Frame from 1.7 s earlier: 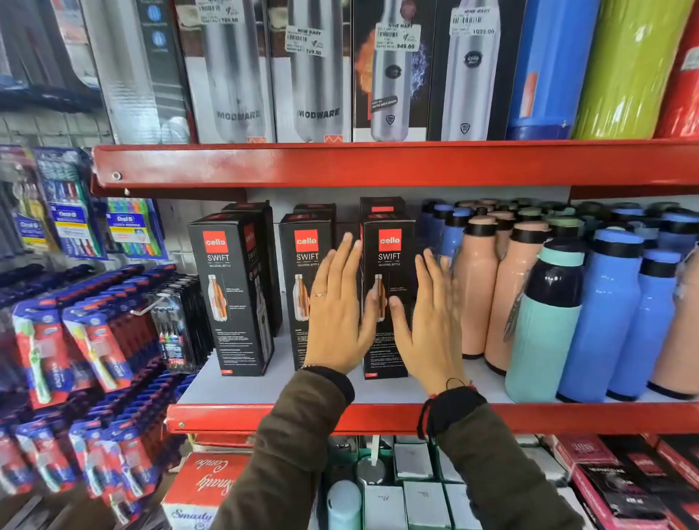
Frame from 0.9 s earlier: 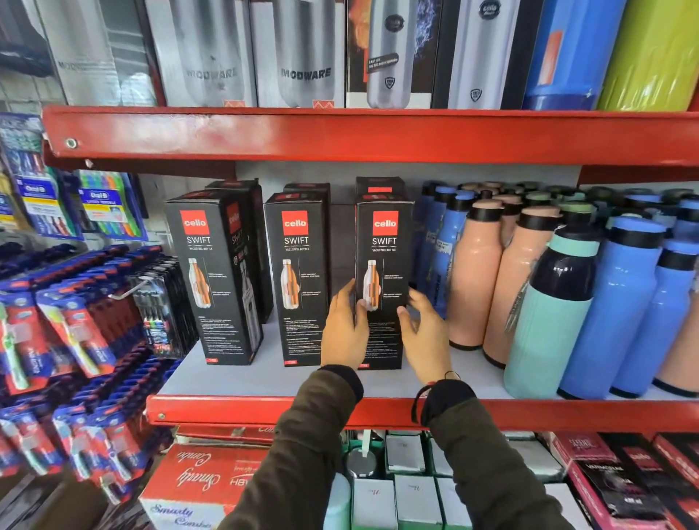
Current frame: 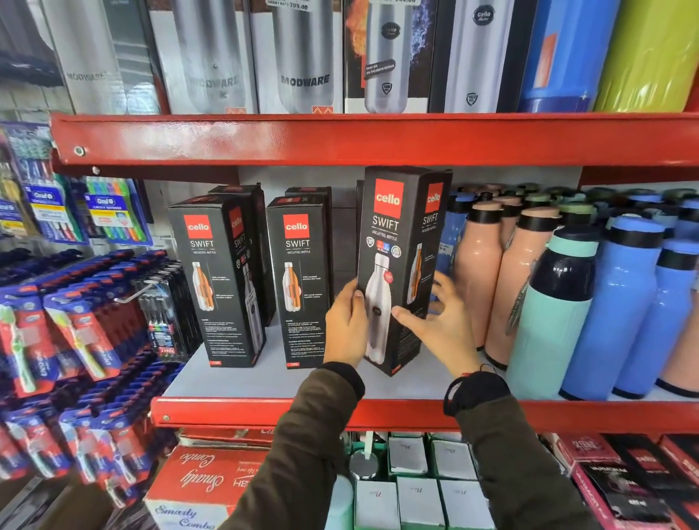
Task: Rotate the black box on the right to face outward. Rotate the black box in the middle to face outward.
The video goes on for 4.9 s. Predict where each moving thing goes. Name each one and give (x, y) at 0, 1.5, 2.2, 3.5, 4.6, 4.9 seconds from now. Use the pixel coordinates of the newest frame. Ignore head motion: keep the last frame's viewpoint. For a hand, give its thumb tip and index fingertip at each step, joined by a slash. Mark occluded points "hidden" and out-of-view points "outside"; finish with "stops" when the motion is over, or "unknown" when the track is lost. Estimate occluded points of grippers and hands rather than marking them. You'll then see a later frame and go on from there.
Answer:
black Cello Swift bottle box: (400, 271) (386, 284) (387, 278) stops
left hand: (356, 293)/(358, 277) (360, 317)/(359, 296) (284, 309)/(285, 290) (269, 312)/(276, 299) (277, 316)/(280, 307) (267, 326)/(271, 318)
right hand: (393, 310)/(420, 268) (404, 315)/(409, 285) (333, 317)/(337, 295) (293, 332)/(334, 286) (318, 325)/(330, 301) (316, 331)/(319, 320)

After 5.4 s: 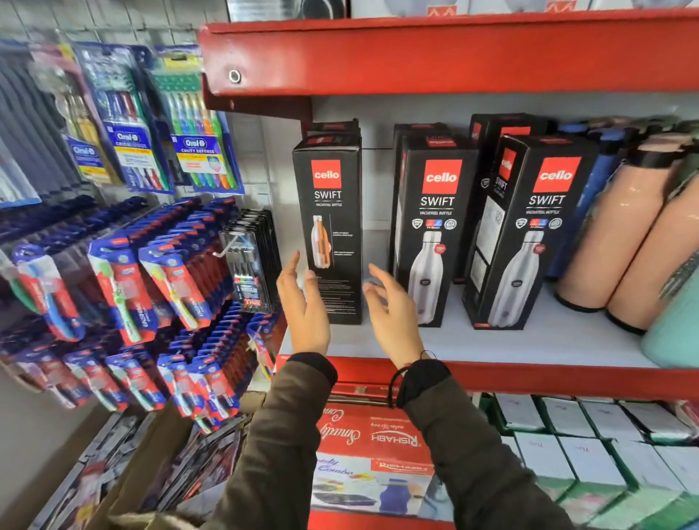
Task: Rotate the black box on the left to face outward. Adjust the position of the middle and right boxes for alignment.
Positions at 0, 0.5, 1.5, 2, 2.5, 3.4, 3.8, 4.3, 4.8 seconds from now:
black Cello Swift bottle box: (433, 233) (433, 233) (433, 233) (433, 233) (433, 233) (433, 233) (433, 233) (428, 237) (430, 249)
black Cello Swift bottle box: (331, 232) (336, 223) (324, 228) (335, 233) (331, 244) (326, 258) stops
left hand: (307, 273)/(299, 255) (286, 263)/(310, 250) (301, 272)/(303, 256) (306, 273)/(306, 260) (301, 288)/(306, 278) (299, 314)/(302, 302) (351, 331)/(342, 314) (402, 270)/(389, 255) (398, 281)/(397, 271)
right hand: (368, 288)/(369, 267) (321, 285)/(351, 253) (347, 280)/(356, 243) (349, 281)/(357, 255) (352, 292)/(360, 273) (357, 317)/(362, 299) (446, 308)/(450, 287) (450, 275)/(454, 260) (453, 290)/(452, 274)

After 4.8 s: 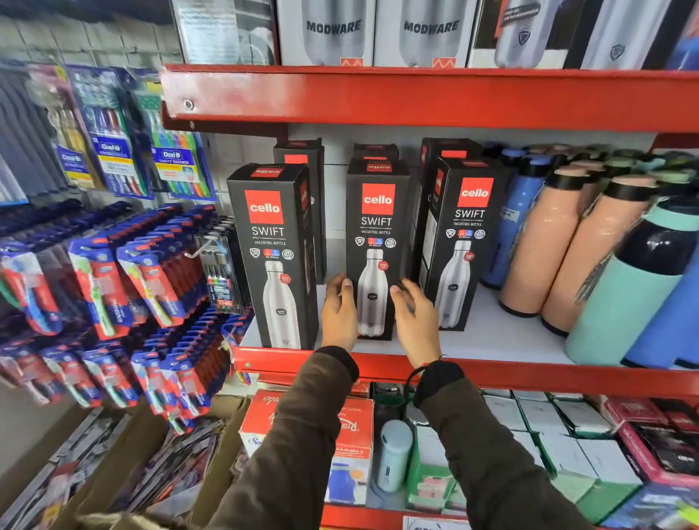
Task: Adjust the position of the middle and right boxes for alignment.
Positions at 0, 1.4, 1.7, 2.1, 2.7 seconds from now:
black Cello Swift bottle box: (459, 245) (459, 245) (458, 250) (454, 252) (468, 271)
left hand: (346, 281)/(348, 272) (442, 315)/(443, 286) (441, 281)/(420, 259) (433, 283)/(426, 273) (441, 309)/(432, 296)
right hand: (394, 290)/(397, 277) (482, 299)/(484, 282) (475, 282)/(480, 269) (473, 286)/(471, 274) (492, 312)/(486, 298)

